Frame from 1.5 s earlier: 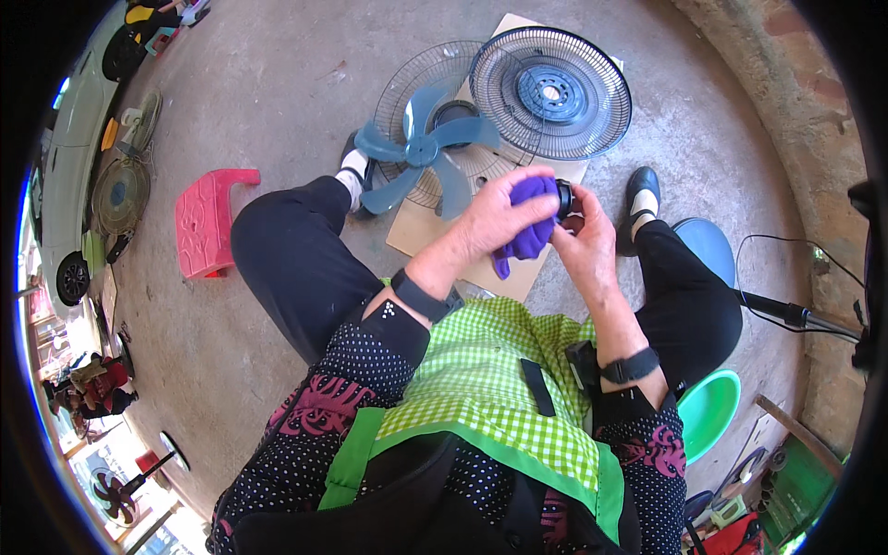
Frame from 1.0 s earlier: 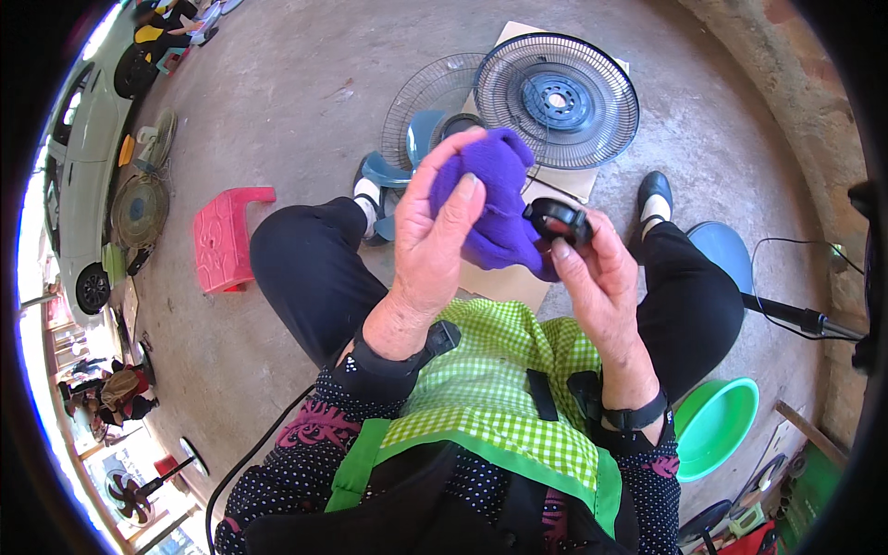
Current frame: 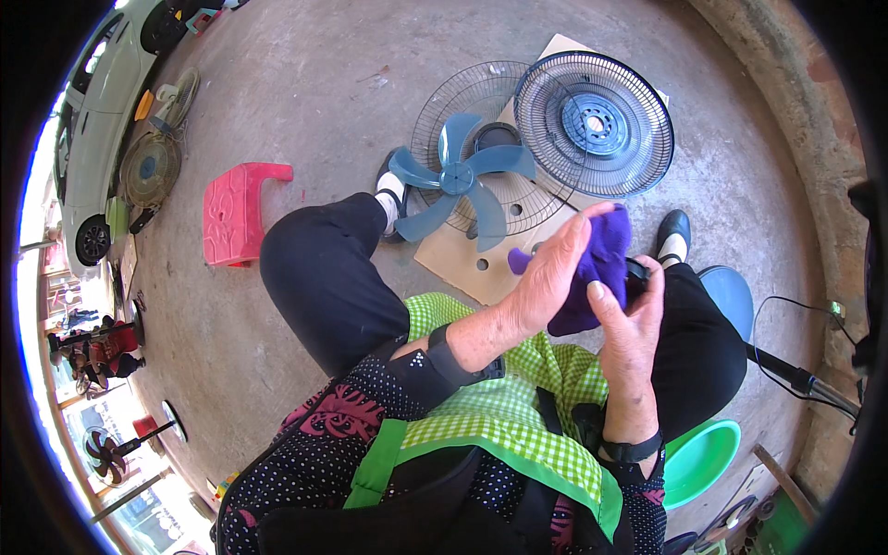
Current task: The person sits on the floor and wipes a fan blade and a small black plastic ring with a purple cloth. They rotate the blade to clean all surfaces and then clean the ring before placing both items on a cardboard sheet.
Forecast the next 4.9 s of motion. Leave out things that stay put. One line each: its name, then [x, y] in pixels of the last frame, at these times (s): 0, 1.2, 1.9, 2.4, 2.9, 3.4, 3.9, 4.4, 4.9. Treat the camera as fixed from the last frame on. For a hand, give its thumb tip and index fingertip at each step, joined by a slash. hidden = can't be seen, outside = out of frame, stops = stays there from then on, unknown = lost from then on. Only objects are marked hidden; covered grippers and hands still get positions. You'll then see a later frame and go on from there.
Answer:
purple cloth: [594, 266] [637, 277] [627, 282] [625, 278] [620, 270] [613, 268] [612, 263] [616, 257] [623, 285]
black plastic ring: [634, 276] [687, 282] [674, 287] [673, 285] [668, 277] [663, 277] [662, 276] [664, 267] [655, 271]
blue fan blade: [457, 178] [457, 178] [446, 148] [447, 148] [450, 140] [440, 144] [426, 123] stops
thin wire fan grille with dark hub: [494, 144] [492, 145] [495, 133] [493, 137] [494, 127] [491, 125] [471, 104] stops
left hand: [586, 219]/[609, 206] [512, 227]/[508, 225] [496, 213]/[492, 213] [489, 218]/[486, 218] [461, 202]/[483, 208] [467, 203]/[460, 198] [443, 179]/[436, 175] [443, 168]/[447, 183] [650, 275]/[646, 252]
right hand: [598, 284]/[630, 259] [663, 304]/[663, 273] [642, 306]/[654, 280] [643, 309]/[649, 275] [634, 299]/[646, 274] [630, 298]/[647, 276] [629, 293]/[646, 275] [626, 275]/[647, 261] [624, 282]/[645, 256]

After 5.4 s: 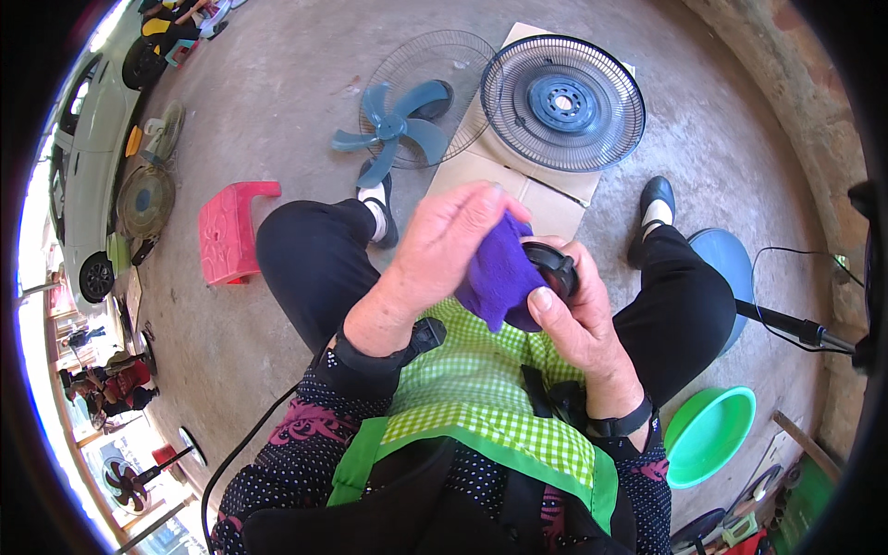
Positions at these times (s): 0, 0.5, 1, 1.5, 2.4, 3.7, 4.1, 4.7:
purple cloth: [499, 271] [540, 226] [505, 270] [449, 200] [482, 220] [485, 246] [495, 263] [444, 205]
black plastic ring: [551, 271] [552, 265] [552, 259] [546, 244] [555, 245] [526, 256] [527, 275] [552, 241]
left hand: [493, 194]/[517, 217] [548, 245]/[558, 220] [515, 229]/[507, 230] [399, 152]/[442, 138] [465, 168]/[488, 191] [507, 212]/[497, 216] [512, 228]/[500, 230] [407, 149]/[450, 155]
right hand: [527, 298]/[529, 268] [531, 265]/[535, 235] [545, 276]/[541, 262] [534, 257]/[529, 238] [531, 250]/[536, 241] [509, 274]/[514, 254] [506, 295]/[510, 276] [568, 283]/[547, 276]

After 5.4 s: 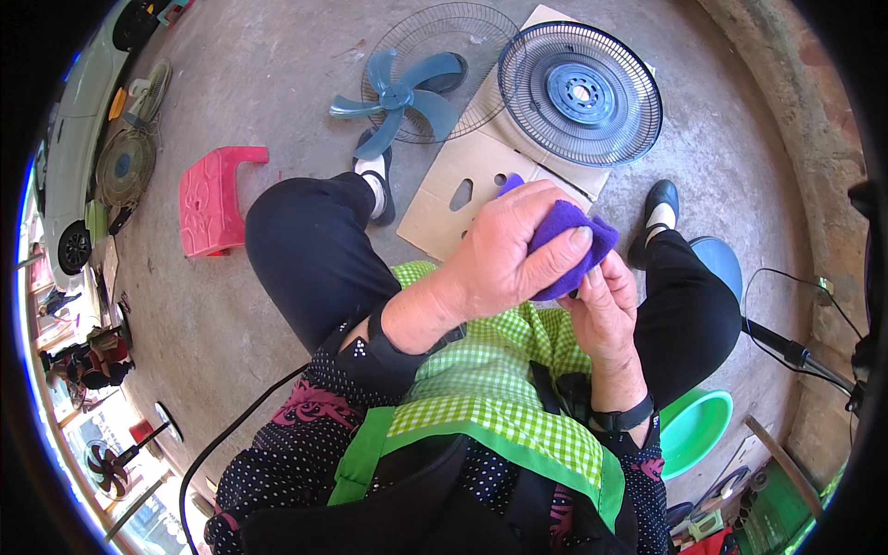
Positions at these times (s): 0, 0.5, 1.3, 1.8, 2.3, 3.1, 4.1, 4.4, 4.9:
purple cloth: [569, 243] [559, 244] [554, 230] [570, 205] [549, 242] [544, 279] [537, 275] [547, 286] [534, 271]
black plastic ring: [609, 250] [610, 247] [595, 250] [596, 250] [596, 250] [599, 279] [590, 260] [608, 254] [607, 254]
left hand: [582, 242]/[577, 225] [565, 234]/[567, 221] [550, 216]/[556, 213] [572, 255]/[592, 212] [560, 222]/[565, 208] [582, 260]/[580, 268] [575, 249]/[583, 249] [579, 284]/[593, 263] [582, 238]/[577, 253]
right hand: [591, 269]/[566, 256] [652, 248]/[625, 272] [605, 283]/[586, 250] [571, 263]/[577, 242] [592, 272]/[590, 253] [598, 282]/[578, 276] [607, 252]/[575, 263] [636, 244]/[595, 246] [580, 258]/[566, 265]

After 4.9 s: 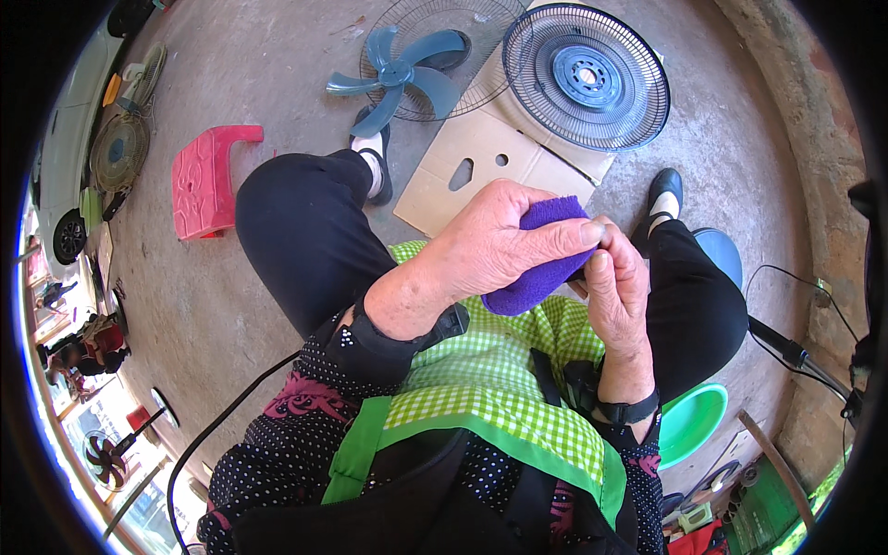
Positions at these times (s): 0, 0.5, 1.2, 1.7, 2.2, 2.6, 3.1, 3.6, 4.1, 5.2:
purple cloth: [541, 259] [554, 269] [540, 213] [592, 226] [577, 214] [568, 213] [584, 212] [496, 165] [600, 214] [556, 253]
black plastic ring: [618, 244] [617, 244] [628, 225] [679, 226] [615, 268] [595, 265] [598, 268] [665, 226] hidden [592, 231]
left hand: [595, 228]/[587, 242] [590, 245]/[607, 232] [473, 169]/[547, 153] [536, 284]/[542, 289] [556, 210]/[551, 230] [551, 194]/[560, 198] [550, 206]/[539, 208] [341, 120]/[438, 80] [604, 262]/[626, 231] [548, 189]/[570, 206]
right hand: [591, 248]/[574, 253] [652, 229]/[614, 241] [664, 222]/[633, 234] [709, 236]/[683, 248] [645, 298]/[613, 283] [619, 295]/[596, 285] [610, 298]/[598, 284] [703, 259]/[676, 197] [587, 263]/[576, 255] [603, 253]/[588, 235]

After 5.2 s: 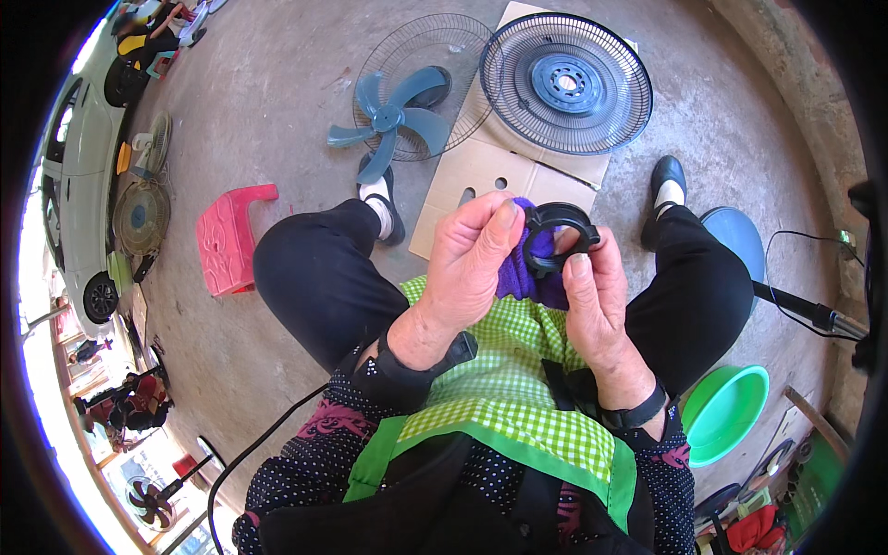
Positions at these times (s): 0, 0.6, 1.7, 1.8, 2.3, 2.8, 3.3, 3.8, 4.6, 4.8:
purple cloth: [524, 266] [549, 241] [522, 247] [522, 244] [503, 246] [488, 238] [502, 224] [535, 249] [493, 289] [501, 291]
black plastic ring: [559, 239] [571, 277] [537, 289] [537, 289] [534, 277] [520, 258] [556, 224] [535, 234] [506, 248] [507, 250]
left hand: [504, 209]/[532, 220] [530, 292]/[563, 244] [535, 237]/[540, 220] [533, 232]/[537, 216] [508, 196]/[509, 191] [476, 186]/[481, 178] [450, 187]/[476, 155] [561, 252]/[542, 206] [496, 175]/[488, 213] [506, 174]/[497, 217]
right hand: [572, 258]/[558, 243] [585, 263]/[562, 240] [530, 284]/[533, 263] [529, 283]/[533, 262] [539, 268]/[529, 251] [531, 264]/[523, 249] [580, 226]/[556, 223] [564, 232]/[531, 219] [533, 241]/[504, 259] [524, 249]/[509, 259]

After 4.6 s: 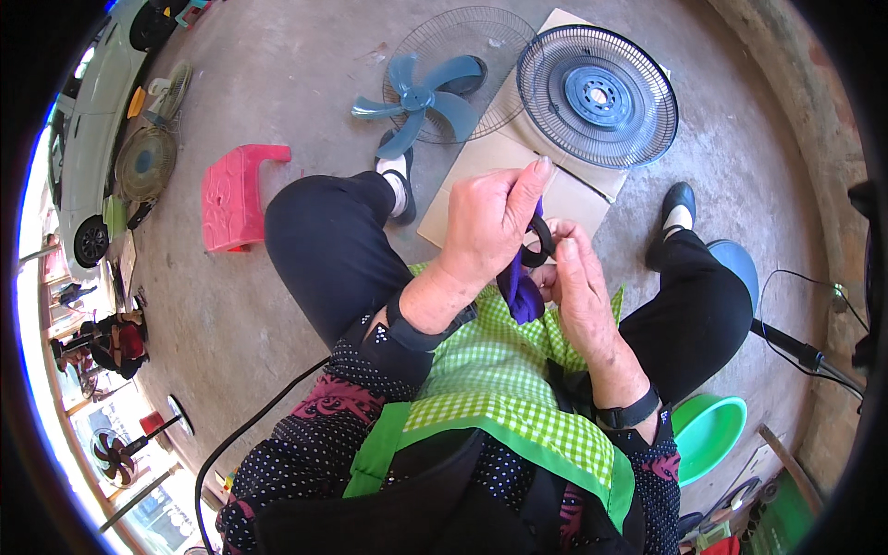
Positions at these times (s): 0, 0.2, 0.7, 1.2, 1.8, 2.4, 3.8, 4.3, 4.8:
purple cloth: [520, 277] [525, 281] [536, 271] [518, 215] [583, 213] [550, 214] [557, 228] [507, 188] [563, 218]
black plastic ring: [536, 240] [537, 242] [559, 241] [589, 220] [626, 209] [611, 212] hidden [601, 229] [594, 235]
left hand: [544, 165]/[524, 203] [551, 167]/[530, 209] [529, 149]/[542, 200] [440, 124]/[499, 146] [590, 227]/[582, 175] [551, 189]/[558, 170] [554, 178]/[558, 174] [482, 134]/[518, 138] [584, 225]/[563, 186]
right hand: [565, 237]/[531, 251] [556, 243]/[537, 251] [597, 236]/[567, 246] [625, 227]/[594, 232] [660, 230]/[636, 216] [651, 227]/[623, 219] [606, 229]/[565, 226] [642, 229]/[608, 237] [622, 222]/[590, 222]

